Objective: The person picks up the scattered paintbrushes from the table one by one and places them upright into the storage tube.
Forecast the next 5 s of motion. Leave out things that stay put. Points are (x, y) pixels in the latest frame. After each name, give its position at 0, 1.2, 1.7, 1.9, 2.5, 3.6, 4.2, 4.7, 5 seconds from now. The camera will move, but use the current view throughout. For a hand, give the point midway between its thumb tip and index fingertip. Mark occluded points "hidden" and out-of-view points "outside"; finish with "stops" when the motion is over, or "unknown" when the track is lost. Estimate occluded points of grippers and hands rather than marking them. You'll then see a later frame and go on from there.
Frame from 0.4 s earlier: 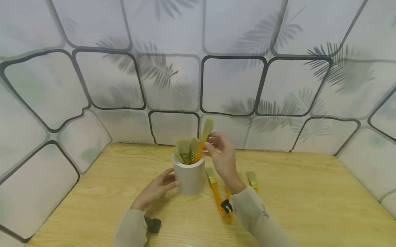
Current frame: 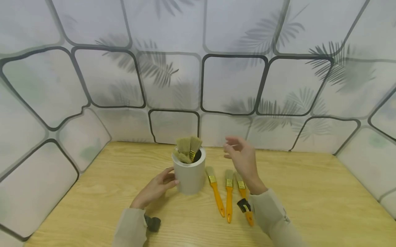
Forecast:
orange-handled paintbrush: (259, 192) (259, 192) (259, 192) (259, 192) (263, 200) (258, 192) (250, 179) (243, 163) (242, 159)
right hand: (224, 142) (262, 170) (261, 181) (260, 184) (256, 193) (255, 179) (249, 167) (247, 155) (249, 150)

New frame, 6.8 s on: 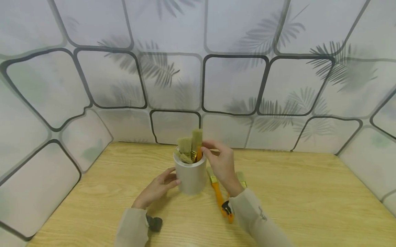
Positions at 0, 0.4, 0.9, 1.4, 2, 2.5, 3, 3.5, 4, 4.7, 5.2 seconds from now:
orange-handled paintbrush: (243, 184) (243, 184) (243, 184) (243, 184) (243, 184) (246, 198) (250, 199) (250, 192) (252, 181) (252, 166) (250, 155)
right hand: (202, 145) (220, 147) (246, 158) (252, 168) (250, 181) (246, 189) (245, 193) (246, 186) (250, 174) (251, 161) (253, 149)

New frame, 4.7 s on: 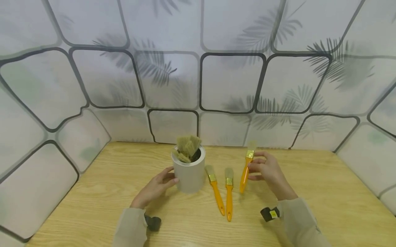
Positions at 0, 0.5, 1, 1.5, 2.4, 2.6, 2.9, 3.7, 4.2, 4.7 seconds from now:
orange-handled paintbrush: (247, 165) (246, 153) (242, 143) (235, 138) (207, 137) (197, 147) hidden hidden hidden hidden
right hand: (250, 159) (251, 148) (245, 140) (239, 136) (208, 138) (199, 144) (206, 142) (240, 151) (243, 159) (239, 171)

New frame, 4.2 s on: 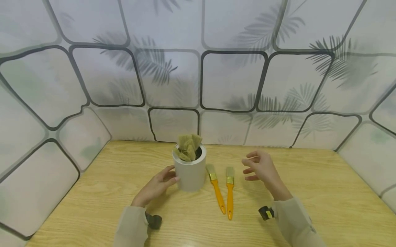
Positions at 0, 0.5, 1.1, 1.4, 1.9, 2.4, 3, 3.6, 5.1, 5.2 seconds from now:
orange-handled paintbrush: (230, 193) (230, 193) (230, 193) (231, 195) (233, 196) (233, 188) (235, 176) (239, 154) (217, 134) (210, 135)
right hand: (244, 158) (239, 170) (232, 184) (232, 186) (232, 189) (232, 180) (236, 167) (244, 148) (219, 134) (212, 137)

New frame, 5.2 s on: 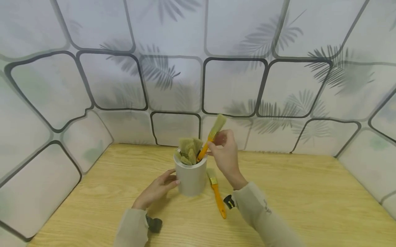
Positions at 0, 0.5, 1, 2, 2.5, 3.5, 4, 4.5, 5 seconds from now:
orange-handled paintbrush: (217, 193) (217, 193) (217, 193) (217, 193) (217, 193) (218, 193) (219, 188) (222, 179) (226, 163)
right hand: (212, 140) (216, 147) (228, 160) (223, 177) (219, 183) (218, 190) (219, 184) (223, 171) (228, 157)

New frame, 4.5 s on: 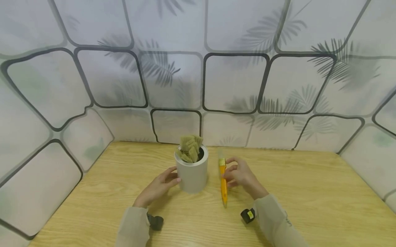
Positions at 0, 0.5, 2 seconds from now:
orange-handled paintbrush: (223, 176) (227, 160) (211, 131)
right hand: (224, 169) (230, 154) (209, 134)

